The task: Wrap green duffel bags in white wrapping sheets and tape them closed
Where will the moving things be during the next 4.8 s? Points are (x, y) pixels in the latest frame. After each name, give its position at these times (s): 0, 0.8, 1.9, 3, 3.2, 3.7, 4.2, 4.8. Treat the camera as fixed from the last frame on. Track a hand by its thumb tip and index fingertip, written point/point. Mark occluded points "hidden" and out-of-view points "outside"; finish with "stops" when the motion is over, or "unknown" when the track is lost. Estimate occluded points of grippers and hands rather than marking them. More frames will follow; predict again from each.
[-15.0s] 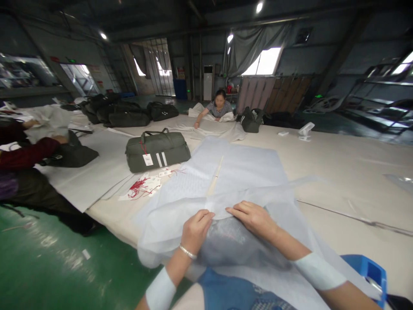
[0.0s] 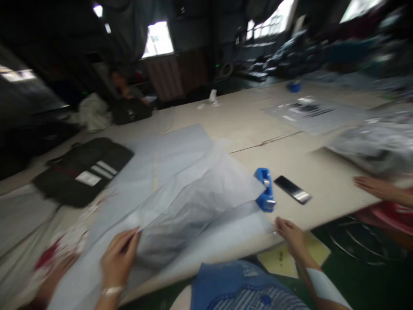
white wrapping sheet: (181, 215) (151, 226) (119, 227) (129, 222) (130, 222) (132, 220) (130, 220) (128, 226)
piece of clear tape: (274, 229) (135, 265) (103, 238) (115, 234) (114, 234) (117, 234) (116, 236) (116, 239)
left hand: (142, 229)/(141, 224) (122, 242)/(135, 237) (121, 240)/(131, 231) (124, 238)/(132, 235) (123, 238)/(132, 236) (123, 239)/(134, 227) (126, 238)/(138, 229) (127, 242)/(139, 234)
right hand: (275, 217)/(275, 222) (146, 269)/(155, 256) (106, 237)/(120, 240) (128, 232)/(137, 229) (132, 233)/(135, 233) (135, 232)/(135, 232) (132, 232)/(133, 233) (132, 233)/(131, 234)

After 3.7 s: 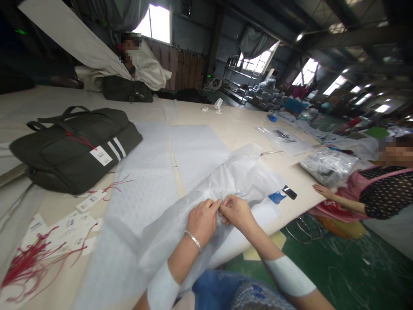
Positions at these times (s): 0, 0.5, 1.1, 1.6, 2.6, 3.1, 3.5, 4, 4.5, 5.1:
white wrapping sheet: (216, 196) (213, 196) (212, 201) (217, 200) (215, 198) (216, 199) (214, 199) (221, 201) (228, 202) (242, 198)
piece of clear tape: (221, 204) (221, 206) (222, 208) (224, 212) (223, 208) (224, 210) (225, 210) (227, 214) (229, 212) hidden
left hand: (214, 212)/(222, 202) (215, 211)/(221, 205) (217, 215)/(224, 209) (215, 213)/(221, 206) (215, 212)/(222, 204) (217, 216)/(224, 211) (217, 216)/(223, 210) (216, 213)/(223, 206) (223, 220)/(222, 202) (229, 219)/(230, 206)
right hand: (220, 207)/(224, 206) (221, 205)/(224, 207) (225, 206)/(225, 207) (232, 219)/(227, 210) (224, 208)/(228, 186) (228, 209)/(228, 188) (233, 214)/(231, 192) (233, 236)/(228, 220) (245, 236)/(237, 221) (239, 221)/(229, 207)

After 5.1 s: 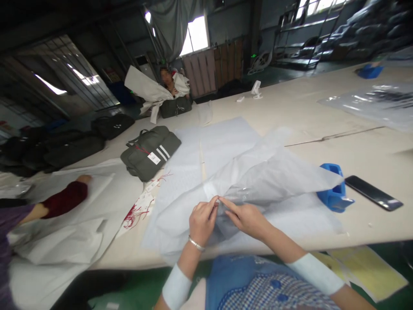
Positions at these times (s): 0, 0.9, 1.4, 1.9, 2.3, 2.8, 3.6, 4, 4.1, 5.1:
white wrapping sheet: (236, 191) (250, 194) (249, 193) (238, 196) (231, 193) (214, 195) (218, 194) (217, 195) stops
piece of clear tape: hidden hidden (350, 189) (344, 217) (246, 202) (212, 204) (213, 205) (211, 202) (211, 202) (219, 203)
left hand: (216, 208)/(219, 197) (220, 220)/(223, 207) (220, 221)/(223, 208) (216, 221)/(220, 208) (209, 221)/(211, 205) (204, 221)/(209, 203) (208, 217)/(210, 198) (207, 218)/(210, 199) (208, 218)/(211, 200) (209, 220)/(214, 201)
right hand: (229, 213)/(221, 198) (359, 192)/(360, 192) (352, 194)/(350, 197) (338, 211)/(340, 214) (252, 204)/(249, 197) (215, 205)/(218, 201) (219, 207)/(221, 205) (216, 203)/(218, 201) (217, 204)/(217, 201) (223, 207)/(224, 200)

